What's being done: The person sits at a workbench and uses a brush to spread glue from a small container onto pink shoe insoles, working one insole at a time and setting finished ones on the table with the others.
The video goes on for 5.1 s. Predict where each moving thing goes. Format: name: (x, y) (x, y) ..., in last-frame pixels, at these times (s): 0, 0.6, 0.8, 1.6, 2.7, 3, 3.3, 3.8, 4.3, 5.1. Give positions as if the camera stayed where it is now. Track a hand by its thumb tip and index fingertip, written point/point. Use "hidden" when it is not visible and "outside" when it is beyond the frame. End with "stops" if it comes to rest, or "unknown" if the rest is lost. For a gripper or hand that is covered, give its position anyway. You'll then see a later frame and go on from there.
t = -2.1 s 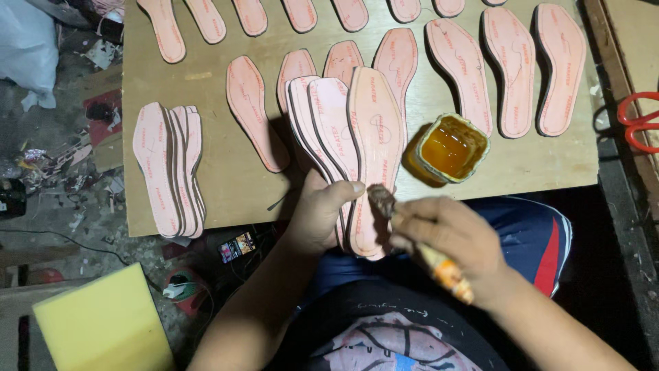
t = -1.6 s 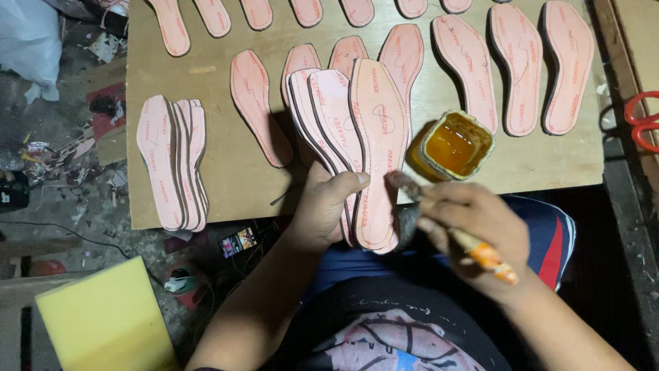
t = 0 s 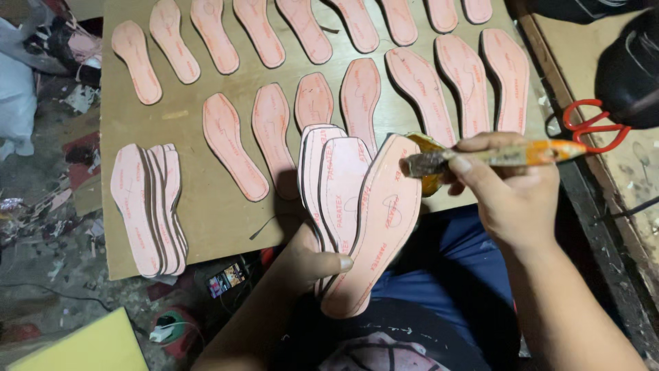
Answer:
orange-handled glue brush: (492, 157) (435, 265) (424, 274) (430, 251) outside outside outside outside outside outside
fanned stack of pink insoles: (321, 206) (288, 167) (282, 159) (315, 189) (259, 187) (254, 191) (256, 193) (256, 195) (257, 199) (261, 197)
pink insole: (379, 227) (340, 169) (335, 159) (381, 189) outside outside outside outside outside outside
pink insole: (344, 201) (301, 157) (293, 145) (335, 181) (276, 200) (272, 203) (274, 205) (279, 212) (280, 217) (286, 217)
left hand: (344, 257)/(357, 201) (333, 187)/(326, 153) (328, 172)/(315, 139) (369, 209)/(361, 168) (296, 195)/(296, 184) (288, 197)/(288, 186) (289, 201)/(288, 188) (289, 207)/(288, 194) (291, 215)/(290, 197) (294, 213)/(293, 197)
right hand: (467, 159)/(475, 146) (418, 261)/(413, 249) (406, 278)/(400, 268) (415, 270)/(399, 246) outside outside outside outside outside outside

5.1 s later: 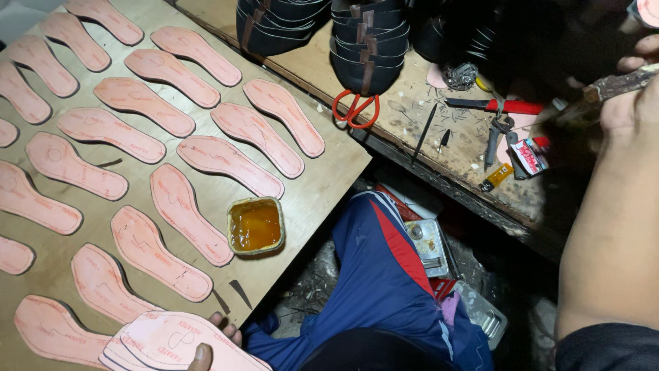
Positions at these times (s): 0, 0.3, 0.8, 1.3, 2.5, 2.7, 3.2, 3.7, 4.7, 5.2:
orange-handled glue brush: (636, 78) (639, 72) (631, 61) (499, 118) (293, 256) (279, 308) (288, 247) (279, 256) (282, 247) (276, 262)
fanned stack of pink insoles: (154, 351) (156, 349) (155, 351) (186, 349) (224, 331) (223, 327) (207, 340) (180, 347) (175, 340) (173, 324)
pink insole: (198, 346) (201, 344) (201, 345) (214, 351) (254, 327) (250, 324) (238, 335) (216, 344) (216, 332) (213, 318)
left hand: (199, 338)/(196, 318) (200, 338)/(198, 317) (199, 338)/(203, 314) (199, 345)/(214, 317) (265, 361)/(264, 327) (265, 354)/(264, 329) outside/(263, 356) outside/(232, 323) outside/(221, 306) (216, 349)/(212, 294)
right hand: outside/(658, 36) outside outside (522, 103)/(479, 112) (276, 276)/(267, 256) (249, 303)/(241, 286) (265, 261)/(258, 250) (264, 272)/(259, 262) (266, 267)/(263, 254) (266, 278)/(261, 268)

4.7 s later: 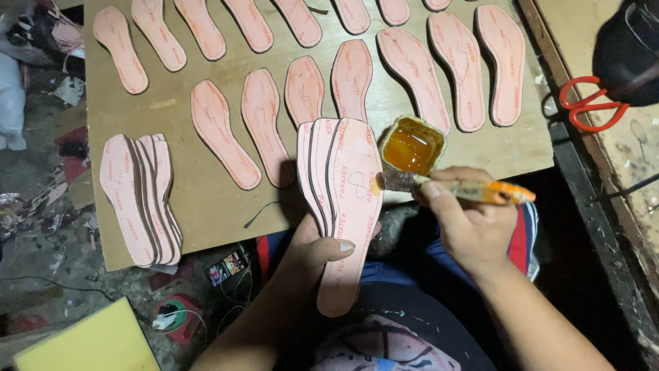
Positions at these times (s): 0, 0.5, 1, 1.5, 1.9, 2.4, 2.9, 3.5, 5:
orange-handled glue brush: (457, 189) (438, 197) (451, 185) (427, 240) (438, 251) (415, 268) (456, 137) (463, 174) (421, 209)
fanned stack of pink insoles: (319, 196) (322, 183) (334, 163) (308, 144) (315, 140) (322, 152) (323, 176) (329, 184) (320, 160)
pink insole: (351, 214) (352, 202) (364, 182) (338, 152) (349, 159) (358, 170) (354, 189) (356, 199) (351, 170)
left hand: (341, 246)/(358, 197) (346, 226)/(356, 182) (361, 197)/(365, 158) (347, 166)/(331, 128) (355, 170)/(342, 126) (340, 164)/(359, 144) (327, 201)/(348, 156) (331, 229)/(358, 169) (326, 207)/(358, 149)
right hand: (429, 195)/(433, 182) (420, 204)/(420, 192) (420, 200)/(425, 185) (405, 253)/(403, 237) (414, 261)/(409, 247) (395, 266)/(390, 252) (436, 149)/(441, 139) (435, 182)/(436, 166) (386, 227)/(390, 215)

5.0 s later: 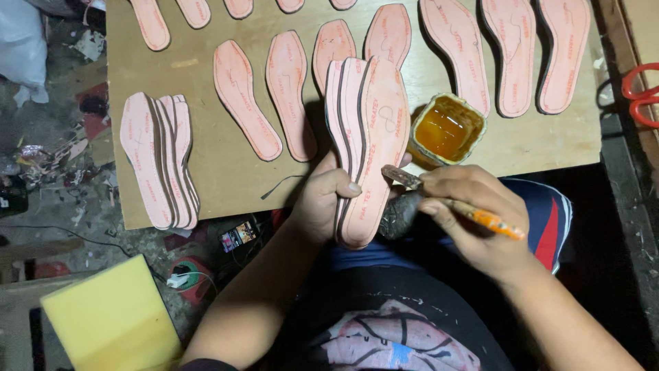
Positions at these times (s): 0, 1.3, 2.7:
orange-handled glue brush: (453, 203) (527, 180) outside
fanned stack of pink insoles: (346, 139) (354, 182) (438, 221)
pink insole: (378, 153) (389, 199) outside
left hand: (348, 191)/(388, 130) (340, 241)/(389, 184) (451, 256)/(453, 205)
right hand: (412, 218)/(417, 206) (500, 183)/(507, 171) outside

